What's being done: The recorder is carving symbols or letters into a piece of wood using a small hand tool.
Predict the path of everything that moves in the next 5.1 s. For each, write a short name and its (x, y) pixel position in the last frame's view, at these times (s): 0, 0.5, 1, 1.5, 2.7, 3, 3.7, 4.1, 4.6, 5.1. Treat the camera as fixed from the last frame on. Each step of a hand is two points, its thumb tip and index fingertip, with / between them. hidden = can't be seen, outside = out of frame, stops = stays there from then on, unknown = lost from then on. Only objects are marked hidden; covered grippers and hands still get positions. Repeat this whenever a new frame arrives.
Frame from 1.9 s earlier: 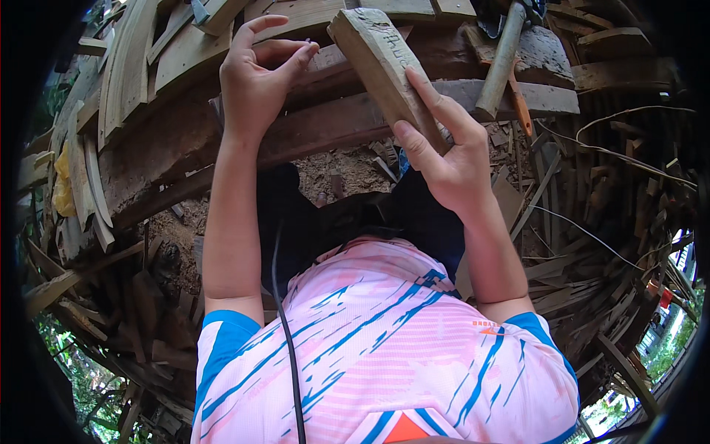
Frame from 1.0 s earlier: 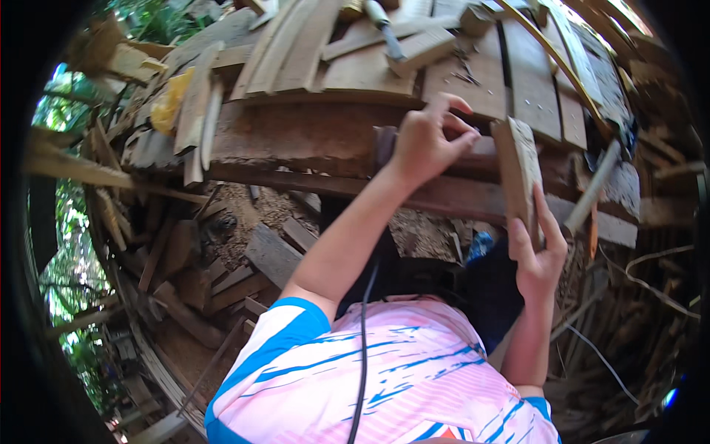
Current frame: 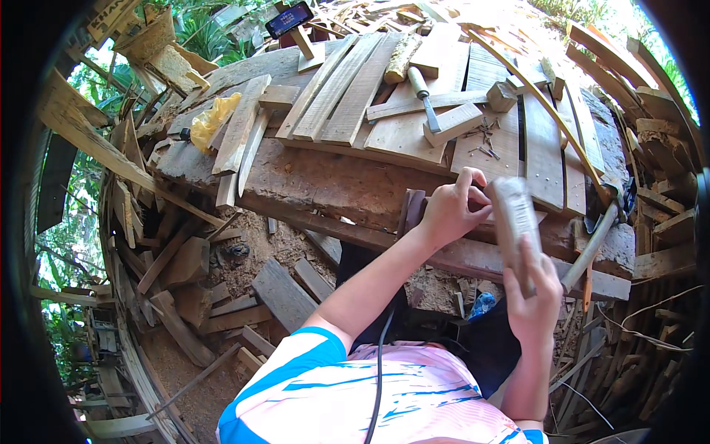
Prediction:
wooden block with handwritten letters: (518, 233) (522, 247) (522, 239) (520, 243) (520, 243) (522, 241) (530, 247) (513, 250) (522, 258) (514, 249)
small metal nail: (492, 205) (492, 203) (483, 193) (482, 197) (493, 214) (496, 213) (496, 215) (489, 218) (497, 210) (482, 200)
left hand: (491, 207)/(478, 181) (490, 207)/(484, 190) (480, 196)/(481, 186) (480, 201)/(480, 190) (488, 217)/(488, 186) (489, 218)/(485, 182) (490, 221)/(484, 189) (489, 220)/(484, 190) (491, 217)/(494, 208) (477, 200)/(479, 195)
right hand: (514, 272)/(531, 235) (514, 281)/(531, 246) (515, 276)/(533, 241) (514, 278)/(532, 243) (516, 283)/(533, 245) (510, 284)/(528, 245) (514, 286)/(529, 258) (514, 288)/(525, 259) (515, 291)/(535, 256) (503, 288)/(531, 238)

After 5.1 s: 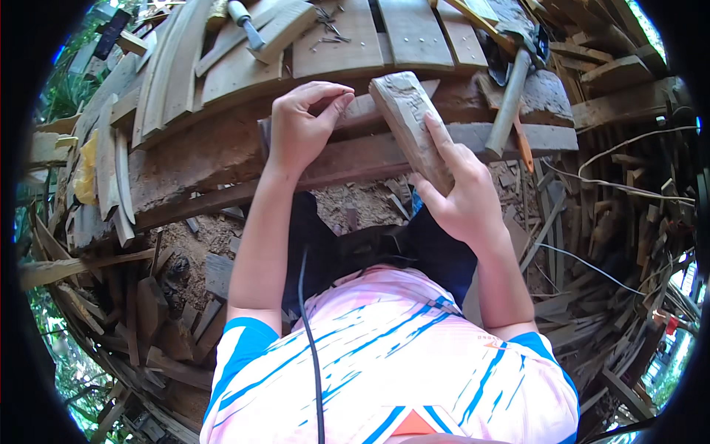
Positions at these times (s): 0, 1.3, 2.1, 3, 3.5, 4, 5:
wooden block with handwritten letters: (414, 133) (429, 138) (434, 133) (434, 138) stops
small metal nail: (354, 94) (375, 102) stops
left hand: (348, 97)/(348, 91) (370, 111)/(370, 102) stops
right hand: (420, 181)/(429, 113) (433, 186)/(440, 124) (430, 187)/(444, 130) (436, 184)/(443, 128) stops

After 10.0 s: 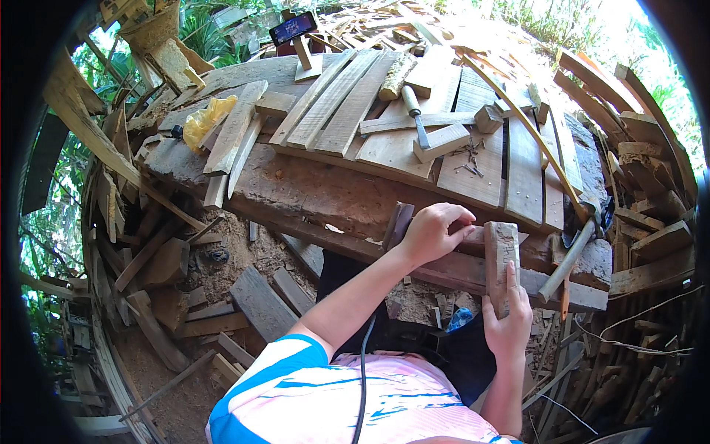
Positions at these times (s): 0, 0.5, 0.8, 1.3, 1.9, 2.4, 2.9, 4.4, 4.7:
wooden block with handwritten letters: (503, 269) (505, 276) (496, 266) (503, 271) (503, 267) (502, 266) (502, 269) (485, 281) (478, 282)
small metal nail: (474, 225) (477, 233) (464, 219) (467, 224) (465, 223) (466, 224) (466, 225) (464, 239) (464, 237)
left hand: (472, 230)/(470, 221) (474, 235)/(474, 225) (459, 222)/(462, 214) (463, 227)/(466, 218) (463, 226)/(465, 216) (463, 226)/(466, 217) (463, 227)/(465, 219) (467, 243)/(462, 224) (467, 243)/(457, 223)
right hand: (489, 303)/(511, 262) (489, 307)/(512, 268) (484, 303)/(510, 261) (488, 307)/(516, 267) (487, 302)/(515, 261) (488, 302)/(515, 261) (487, 303)/(514, 263) (473, 321)/(500, 283) (469, 321)/(491, 285)

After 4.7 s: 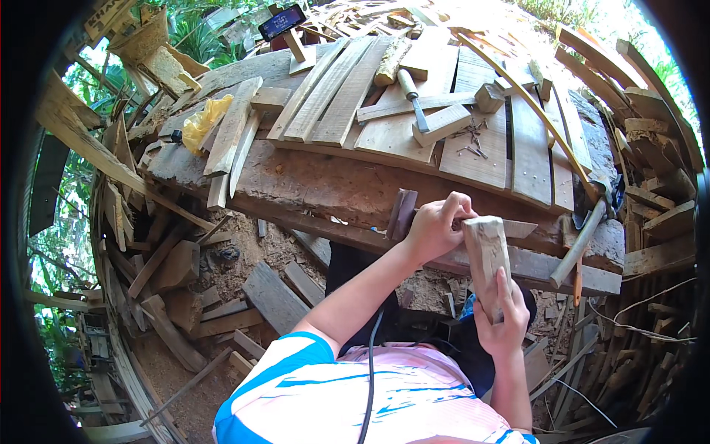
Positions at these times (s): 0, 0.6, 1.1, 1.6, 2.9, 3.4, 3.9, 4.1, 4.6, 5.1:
wooden block with handwritten letters: (488, 268) (494, 263) (515, 259) (509, 247) (512, 250) (510, 250) stops
small metal nail: (472, 221) (471, 218) (488, 208) (485, 208) (486, 206) (485, 206) (478, 197) (477, 196) (477, 201) (479, 205)
left hand: (475, 227)/(464, 207) (473, 228)/(465, 208) (483, 210)/(483, 204) (481, 211)/(481, 205) (484, 210)/(481, 203) (482, 209)/(480, 203) (473, 200)/(474, 194) (474, 200)/(474, 193) (474, 204)/(475, 196) (476, 208)/(480, 190)
right hand: (480, 308)/(501, 270) (484, 300)/(507, 261) (501, 295)/(527, 257) (498, 287)/(521, 244) (504, 288)/(525, 243) (503, 286)/(525, 241) (501, 282)/(523, 240) (502, 284)/(524, 240) (500, 285)/(525, 241) (497, 288)/(523, 243)

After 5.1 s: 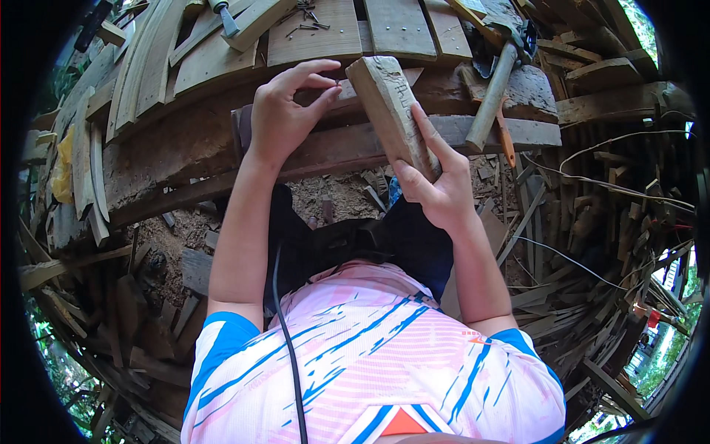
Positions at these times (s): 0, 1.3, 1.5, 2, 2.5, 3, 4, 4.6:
wooden block with handwritten letters: (393, 119) (404, 118) (403, 119) (369, 127) (391, 118) (402, 120) (381, 111) (400, 118)
left hand: (336, 89)/(333, 67) (331, 88)/(332, 76) (330, 88)/(331, 78) (332, 94)/(315, 53) (333, 93)/(321, 63) unknown
right hand: (398, 173)/(414, 110) (402, 169)/(423, 111) (401, 170)/(424, 110) (380, 186)/(392, 118) (388, 177)/(408, 109) (400, 170)/(421, 112) (381, 178)/(403, 108) (401, 167)/(418, 108)

